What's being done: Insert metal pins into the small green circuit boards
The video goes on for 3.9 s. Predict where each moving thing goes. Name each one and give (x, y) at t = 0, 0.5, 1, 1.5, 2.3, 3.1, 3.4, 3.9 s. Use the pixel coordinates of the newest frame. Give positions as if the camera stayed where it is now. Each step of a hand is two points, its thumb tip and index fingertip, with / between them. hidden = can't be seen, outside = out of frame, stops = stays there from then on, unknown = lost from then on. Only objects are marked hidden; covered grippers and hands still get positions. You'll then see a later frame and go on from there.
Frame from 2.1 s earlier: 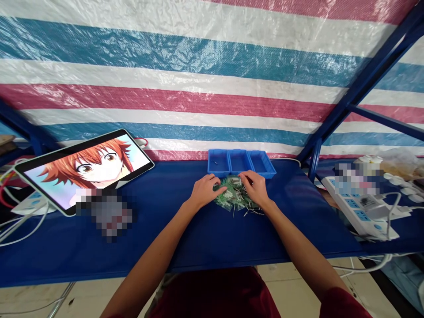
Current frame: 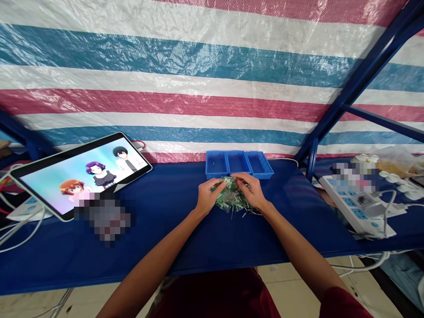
small green circuit board: (229, 182) (228, 182) (238, 171) (235, 162) stops
left hand: (225, 183)/(225, 183) (221, 181)/(224, 180) (213, 176)/(216, 178) (224, 187)/(227, 186) (229, 188)/(229, 188) stops
right hand: (237, 182)/(229, 179) (236, 180)/(233, 180) (245, 170)/(243, 171) (243, 175)/(242, 176) (241, 178)/(239, 180) stops

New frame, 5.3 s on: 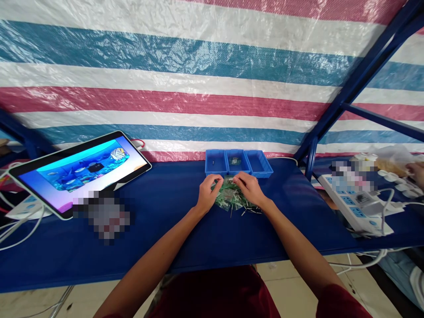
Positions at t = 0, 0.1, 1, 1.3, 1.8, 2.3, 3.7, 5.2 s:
left hand: (222, 180)/(223, 181) (222, 180)/(223, 181) (222, 173)/(222, 174) (232, 209)/(230, 206) (233, 218)/(230, 215) (231, 202)/(230, 207) (223, 179)/(225, 182) (227, 187)/(228, 182)

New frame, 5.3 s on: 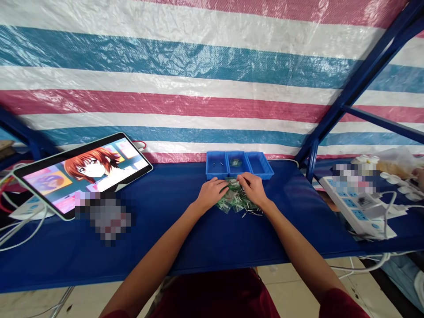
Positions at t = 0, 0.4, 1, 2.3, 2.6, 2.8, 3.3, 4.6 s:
left hand: (227, 187)/(228, 185) (222, 181)/(225, 179) (227, 183)/(225, 177) (223, 182)/(226, 178) (228, 183)/(226, 180) (225, 176)/(223, 174) (224, 176)/(225, 177) (221, 178)/(225, 180)
right hand: (238, 176)/(238, 184) (234, 181)/(233, 174) (234, 181)/(238, 187) (238, 178)/(235, 179) (237, 178)/(235, 178) (241, 172)/(233, 167) (236, 179)/(231, 177) (237, 180)/(232, 178)

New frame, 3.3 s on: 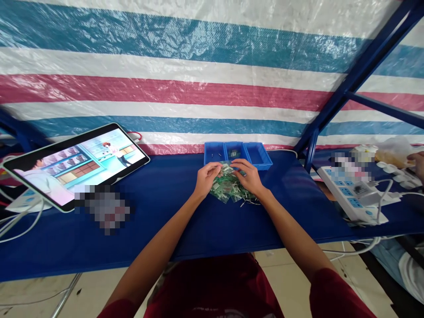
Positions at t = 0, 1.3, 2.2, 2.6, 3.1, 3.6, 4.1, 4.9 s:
left hand: (221, 167)/(223, 168) (219, 168)/(223, 170) (225, 172)/(223, 171) (224, 170)/(221, 168) (224, 172)/(225, 170) (223, 170)/(222, 172) (223, 170)/(218, 161) (222, 170)/(221, 161)

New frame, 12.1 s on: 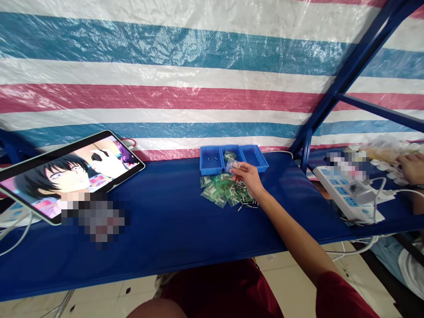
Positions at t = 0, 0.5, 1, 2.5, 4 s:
small clear plastic bag: (231, 166) (230, 166) (230, 167) (250, 158) (250, 158)

